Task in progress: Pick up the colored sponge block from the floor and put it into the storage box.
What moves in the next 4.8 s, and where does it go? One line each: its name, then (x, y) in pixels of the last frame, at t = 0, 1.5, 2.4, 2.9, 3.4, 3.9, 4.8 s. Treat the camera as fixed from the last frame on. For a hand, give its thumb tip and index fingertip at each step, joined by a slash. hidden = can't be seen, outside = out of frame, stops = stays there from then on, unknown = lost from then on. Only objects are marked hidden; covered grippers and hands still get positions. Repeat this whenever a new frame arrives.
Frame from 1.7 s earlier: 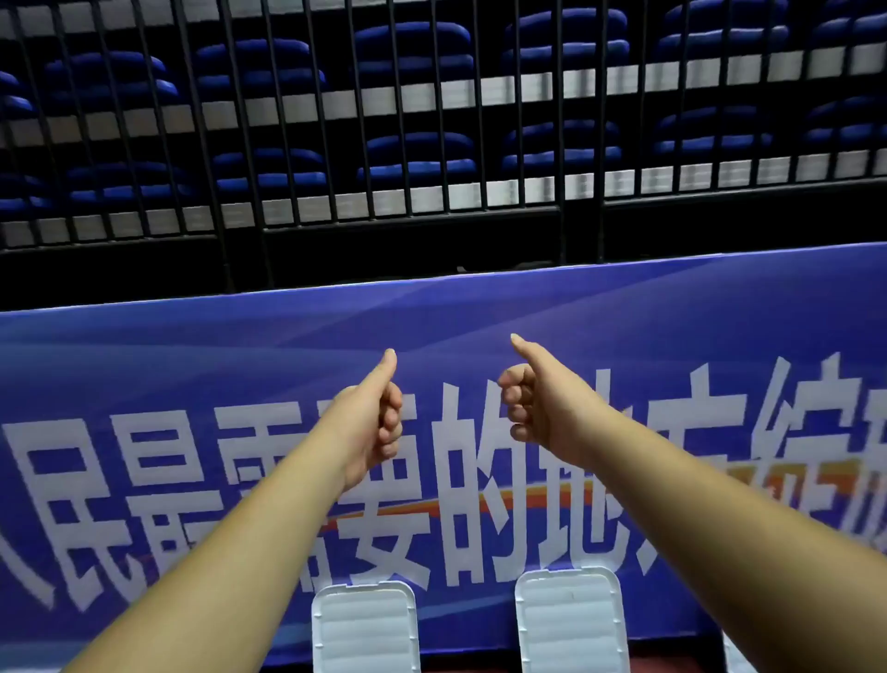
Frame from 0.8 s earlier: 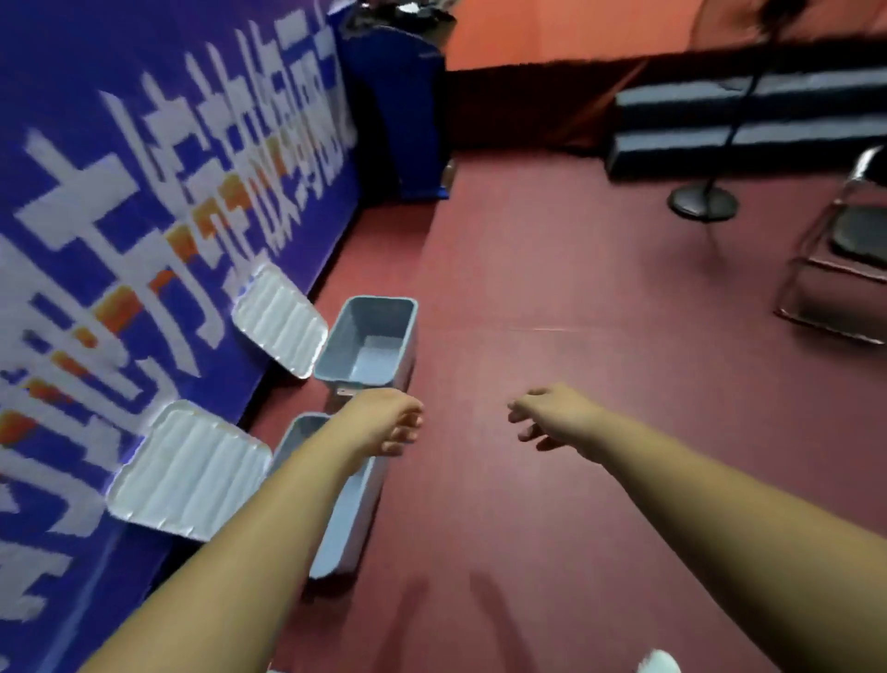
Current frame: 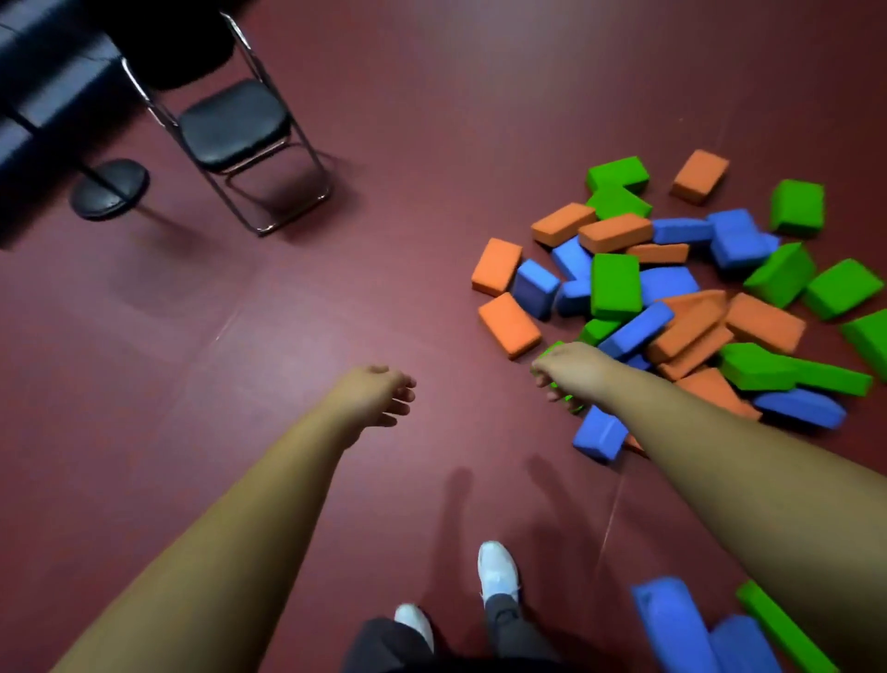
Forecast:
orange sponge block: (509, 325) (509, 325) (525, 333) (502, 297) (555, 221) (656, 420) outside
blue sponge block: (535, 287) (535, 287) (539, 289) (561, 288) (600, 242) (643, 512) outside
left hand: (405, 381)/(412, 388) (468, 265)/(467, 270) (514, 311)/(502, 312) (505, 285)/(492, 271) (541, 204)/(546, 178) (623, 395)/(681, 362) outside
right hand: (539, 367)/(537, 375) (532, 264)/(539, 263) (530, 300)/(542, 290) (554, 284)/(579, 277) (585, 234)/(633, 226) (615, 486)/(690, 553) outside

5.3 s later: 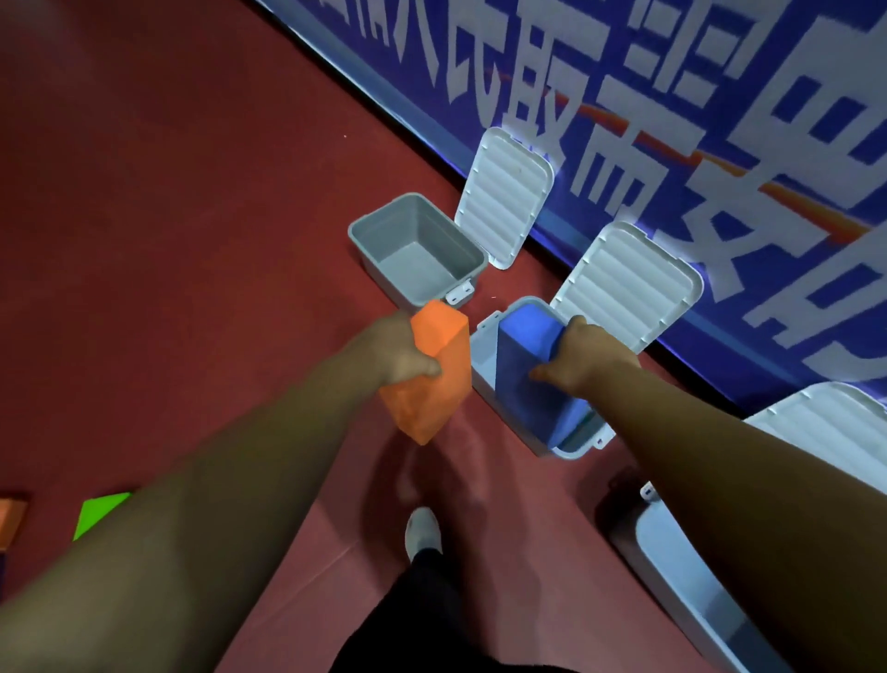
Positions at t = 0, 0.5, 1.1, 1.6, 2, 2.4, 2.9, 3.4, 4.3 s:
orange sponge block: (431, 372) (368, 244) (377, 184) (401, 227) (406, 253) (401, 258) stops
blue sponge block: (535, 372) (448, 244) (433, 212) (444, 276) (440, 283) (439, 295) (439, 295) (439, 295) hidden
left hand: (443, 370)/(417, 338) (372, 214)/(345, 204) (380, 151)/(363, 143) (402, 211)/(391, 201) (394, 244)/(391, 236) (403, 208)/(400, 208) (436, 132)/(433, 141) (382, 218)/(376, 219) outside/(14, 556)
right hand: (535, 373)/(569, 339) (428, 212)/(466, 196) (423, 168)/(450, 170) (430, 237)/(455, 248) (439, 255)/(453, 259) (442, 215)/(446, 226) (452, 137)/(450, 147) (320, 261)/(309, 268) outside

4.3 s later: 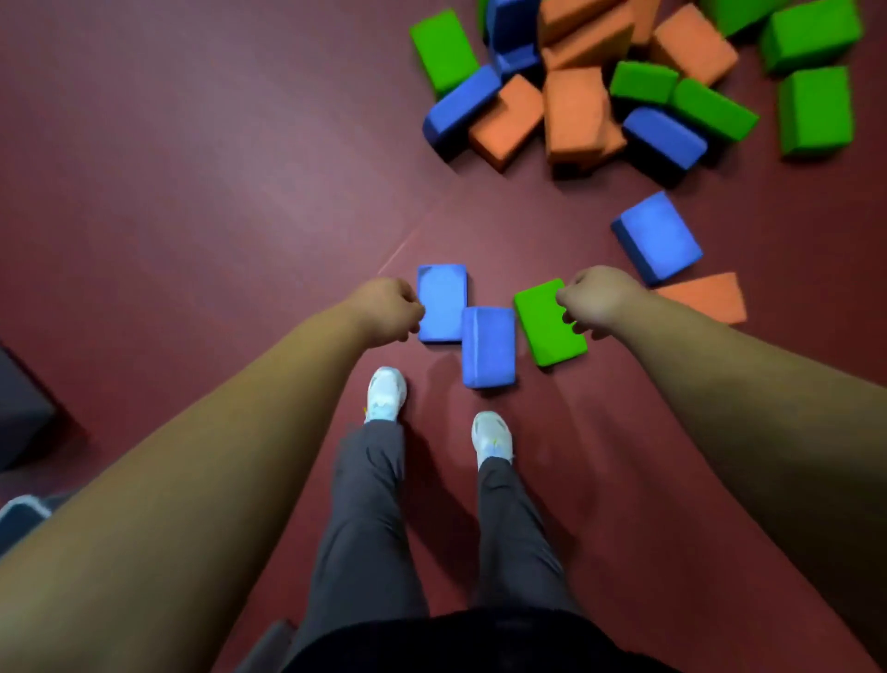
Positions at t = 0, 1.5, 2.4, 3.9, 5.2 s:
blue sponge block: (442, 301) (452, 291) (275, 340) outside outside
blue sponge block: (488, 347) (507, 356) (323, 263) outside outside
left hand: (412, 309)/(414, 321) (450, 324)/(441, 326) (243, 346)/(202, 316) outside outside
right hand: (564, 300)/(567, 322) (478, 327)/(503, 307) (322, 290)/(328, 233) outside outside

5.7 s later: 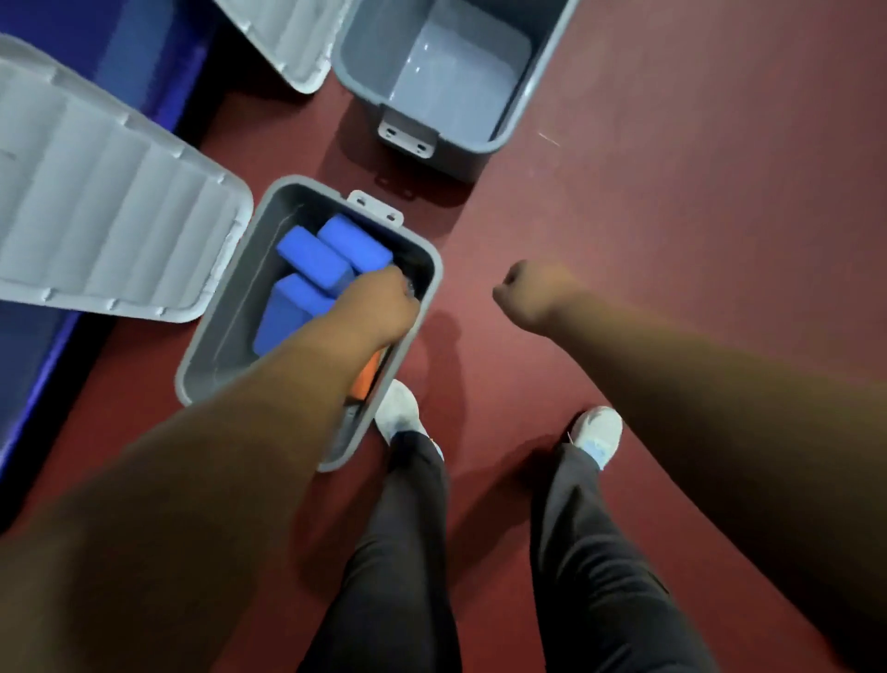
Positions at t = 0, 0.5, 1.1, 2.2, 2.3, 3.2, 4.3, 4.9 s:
green sponge block: (814, 489) (814, 489) (814, 489) (801, 492) (795, 487) (848, 557) (844, 540) outside
orange sponge block: hidden (863, 632) (863, 632) (863, 632) (863, 632) (856, 632) (860, 648) outside
left hand: (405, 297)/(400, 301) (712, 404)/(687, 395) outside (874, 527)/(879, 486) (864, 517)/(871, 480) outside outside outside
right hand: (503, 284)/(516, 292) (796, 439)/(784, 449) outside (844, 558)/(830, 549) (834, 546)/(819, 536) outside/(854, 621) outside/(873, 663) outside

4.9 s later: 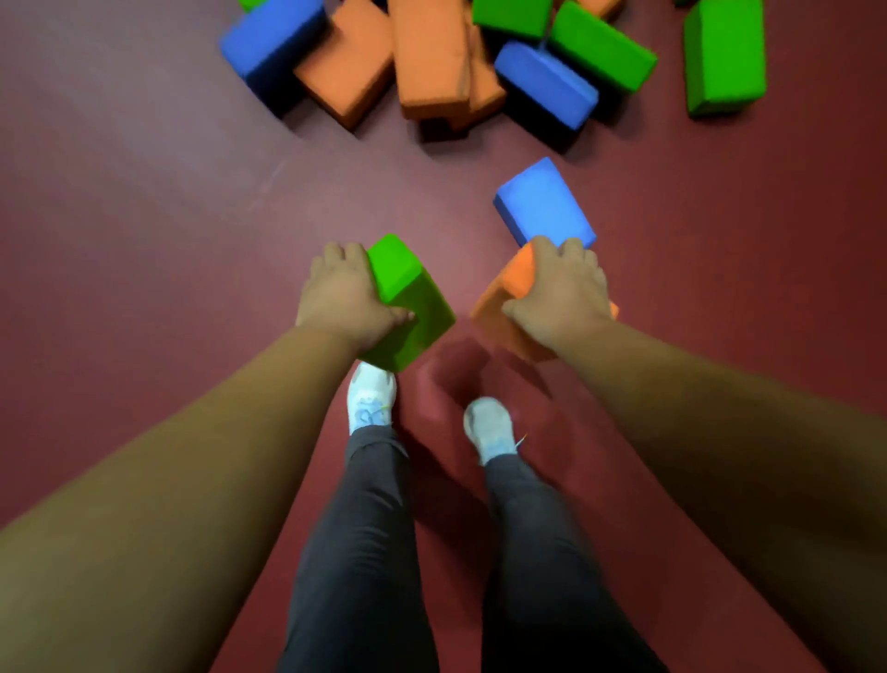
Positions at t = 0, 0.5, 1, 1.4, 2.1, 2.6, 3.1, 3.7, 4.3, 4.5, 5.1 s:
green sponge block: (406, 303) outside outside outside outside outside outside stops
orange sponge block: (527, 305) (116, 444) outside outside outside outside outside stops
left hand: (415, 320)/(361, 273) outside outside outside outside outside outside outside outside outside (611, 225)/(583, 231)
right hand: (508, 310)/(538, 264) outside outside outside outside outside outside outside outside outside (840, 220)/(837, 224)

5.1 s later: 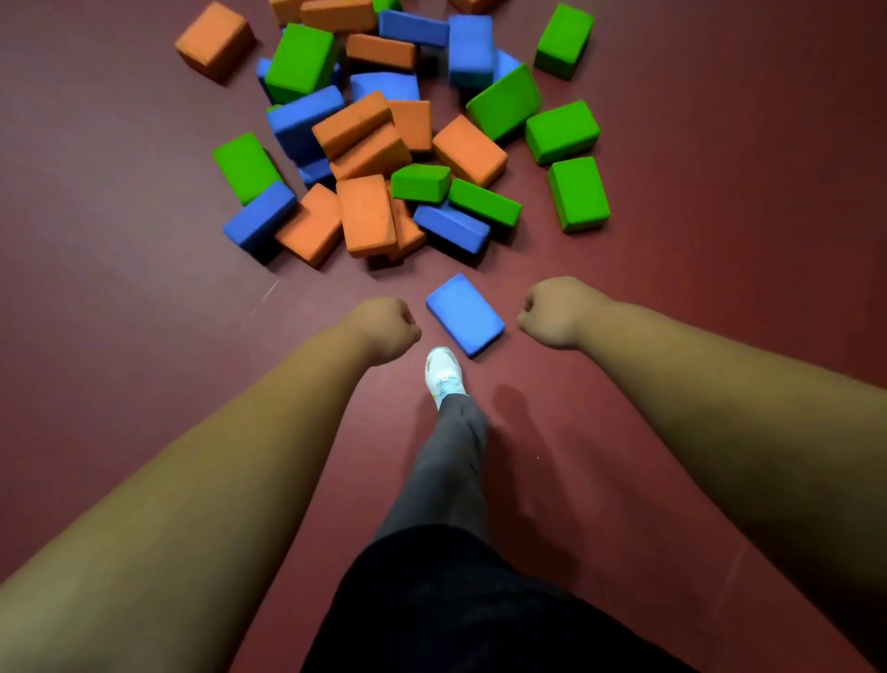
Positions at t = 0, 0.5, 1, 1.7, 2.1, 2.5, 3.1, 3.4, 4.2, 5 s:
blue sponge block: (464, 314) (464, 314) (464, 314) (468, 312) (476, 312) (440, 261) (248, 403) (79, 666) outside outside
blue sponge block: (452, 229) (452, 229) (452, 229) (456, 228) (478, 236) (501, 200) (284, 280) (93, 487) outside outside
left hand: (412, 329)/(407, 333) (429, 246)/(432, 258) (459, 291)/(435, 297) (468, 300)/(438, 292) (483, 302)/(449, 298) (443, 270)/(410, 248) (275, 422)/(182, 437) outside outside outside
right hand: (522, 316)/(538, 316) (499, 212)/(510, 215) (479, 256)/(486, 229) (480, 254)/(484, 226) (499, 256)/(509, 236) (486, 196)/(493, 168) (268, 291)/(232, 244) (36, 532)/outside outside outside

